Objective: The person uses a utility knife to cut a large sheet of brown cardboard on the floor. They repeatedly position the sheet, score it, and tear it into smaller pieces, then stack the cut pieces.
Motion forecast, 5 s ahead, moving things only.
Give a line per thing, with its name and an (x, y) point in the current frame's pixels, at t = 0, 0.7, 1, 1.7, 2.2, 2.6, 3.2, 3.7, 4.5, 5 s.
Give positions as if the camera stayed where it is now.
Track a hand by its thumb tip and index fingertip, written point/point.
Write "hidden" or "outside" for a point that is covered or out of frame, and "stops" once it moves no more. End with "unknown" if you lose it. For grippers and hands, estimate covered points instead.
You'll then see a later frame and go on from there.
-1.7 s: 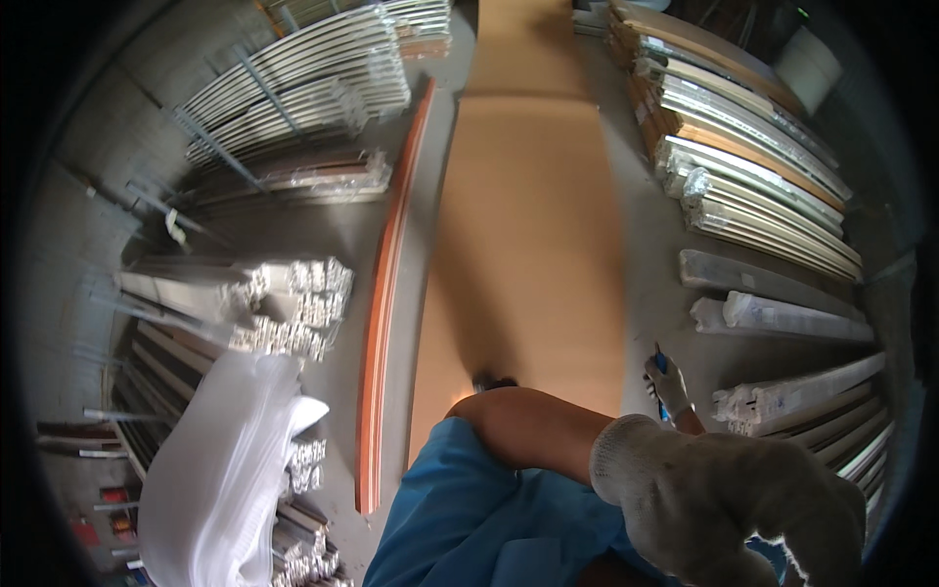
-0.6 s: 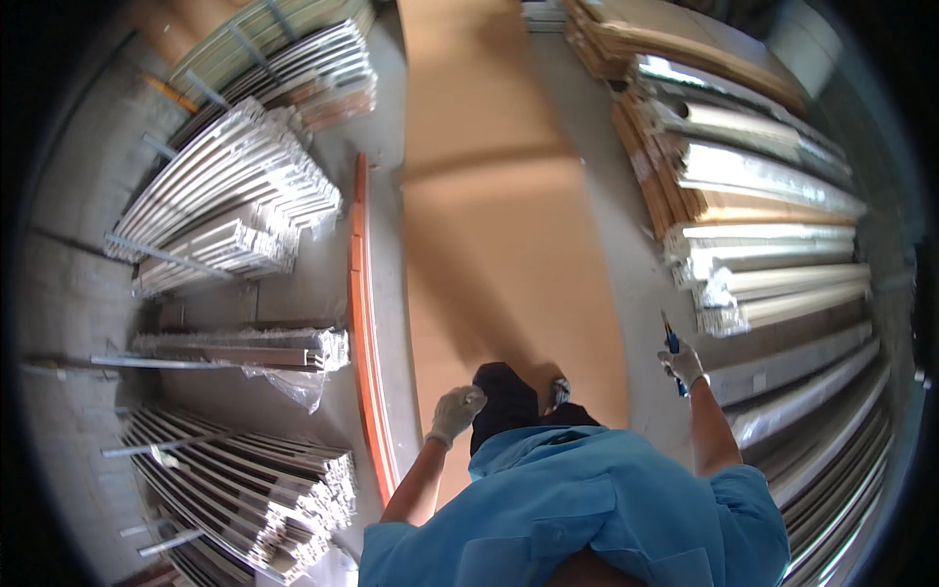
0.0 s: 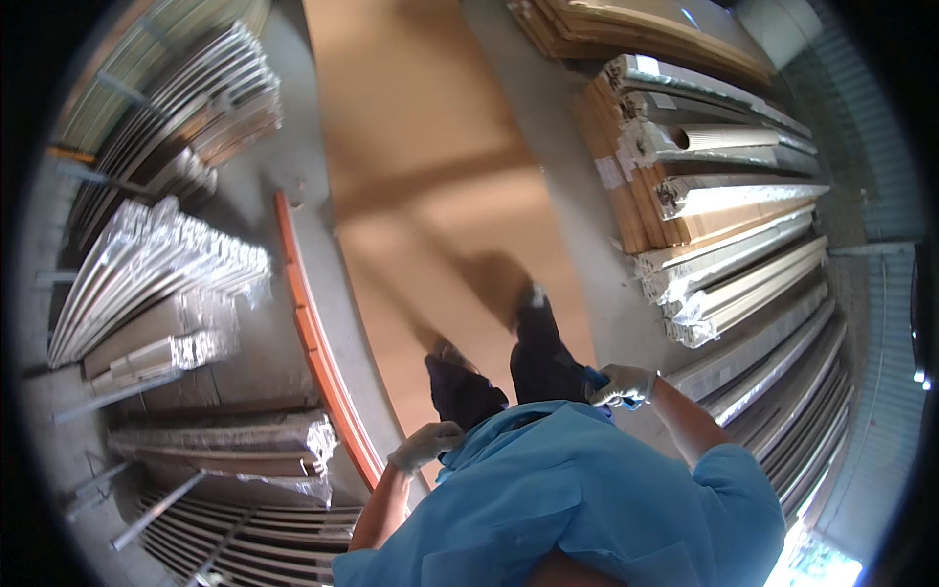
blue utility knife: (602, 382) (561, 236) (549, 162) (556, 174) stops
left hand: (461, 439)/(464, 439) (413, 332)/(415, 340) (338, 283)/(337, 285) (317, 245)/(314, 255) stops
right hand: (592, 405)/(592, 400) (553, 241)/(558, 249) (533, 162)/(539, 169) (545, 172)/(550, 180) (544, 171)/(548, 176) (550, 176)/(560, 181) stops

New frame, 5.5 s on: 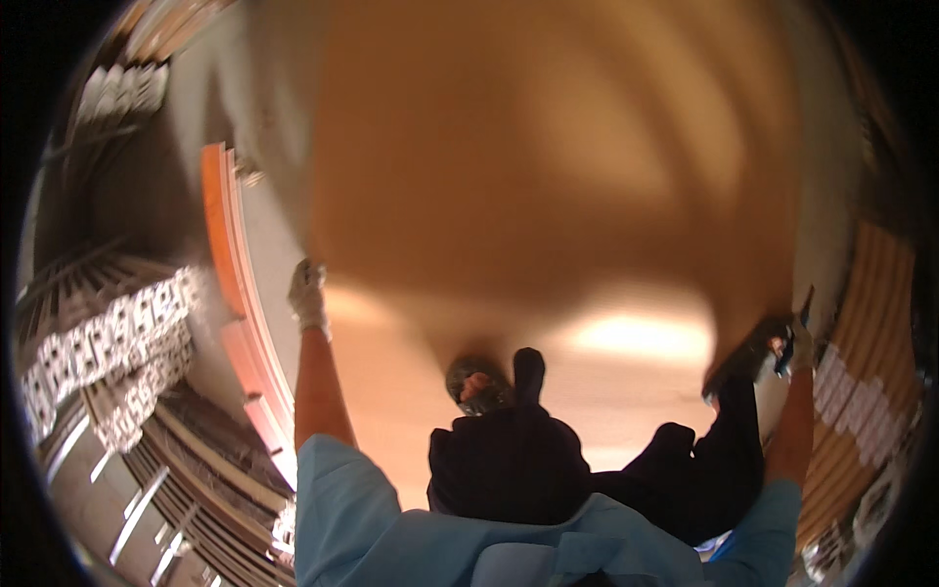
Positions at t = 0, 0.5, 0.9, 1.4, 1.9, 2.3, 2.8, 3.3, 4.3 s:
blue utility knife: (797, 333) (797, 247) (387, 264) (363, 272) (342, 275) (425, 281) (635, 305) (671, 325) (811, 343)
left hand: (316, 266)/(312, 260) (328, 268)/(314, 259) (336, 269)/(317, 259) (338, 272)/(317, 256) (335, 270)/(322, 255) (331, 272)/(321, 256) (313, 275)/(305, 258) (599, 310)/(605, 265) (583, 311)/(588, 265)
right hand: (795, 312)/(789, 330) (782, 255)/(789, 241) (408, 272)/(381, 245) (369, 277)/(342, 263) (356, 272)/(330, 264) (446, 284)/(404, 271) (647, 311)/(603, 296) (635, 315)/(628, 303) (787, 339)/(778, 319)

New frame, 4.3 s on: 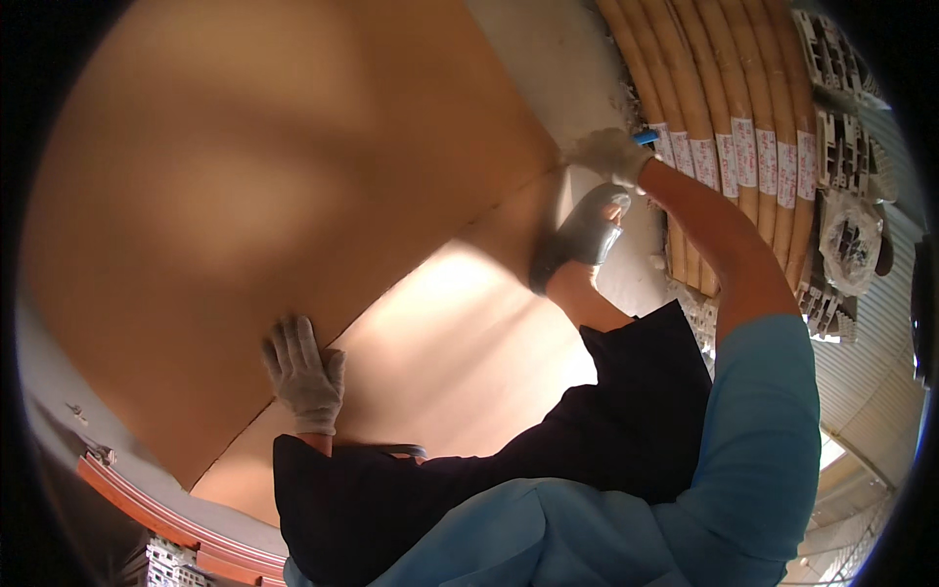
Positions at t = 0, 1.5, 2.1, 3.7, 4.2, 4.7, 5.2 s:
blue utility knife: (624, 144) (729, 80) (750, 95) hidden hidden outside outside
left hand: (338, 350)/(300, 318) (215, 413)/(198, 398) (248, 460)/(242, 422) unknown
right hand: (593, 162)/(566, 152) (672, 26)/(689, 41) (698, 37)/(697, 43) unknown

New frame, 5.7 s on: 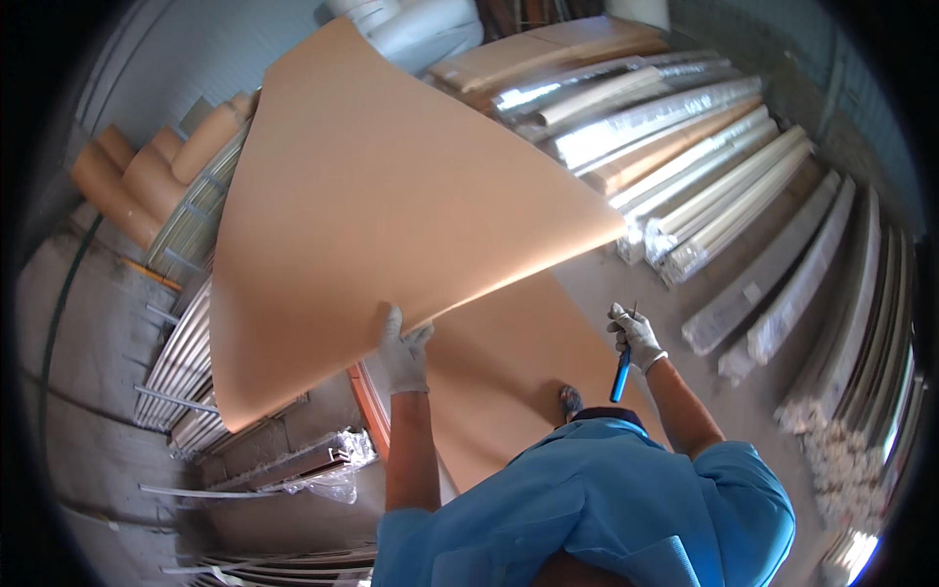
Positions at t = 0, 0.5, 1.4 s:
blue utility knife: (624, 364) (705, 434) (771, 556)
large brown cardboard sheet: (374, 205) (460, 358) (660, 552)
left hand: (392, 310)/(396, 302) (465, 508)/(469, 497) outside
right hand: (618, 305)/(614, 318) (736, 379)/(724, 373) (760, 538)/(761, 533)

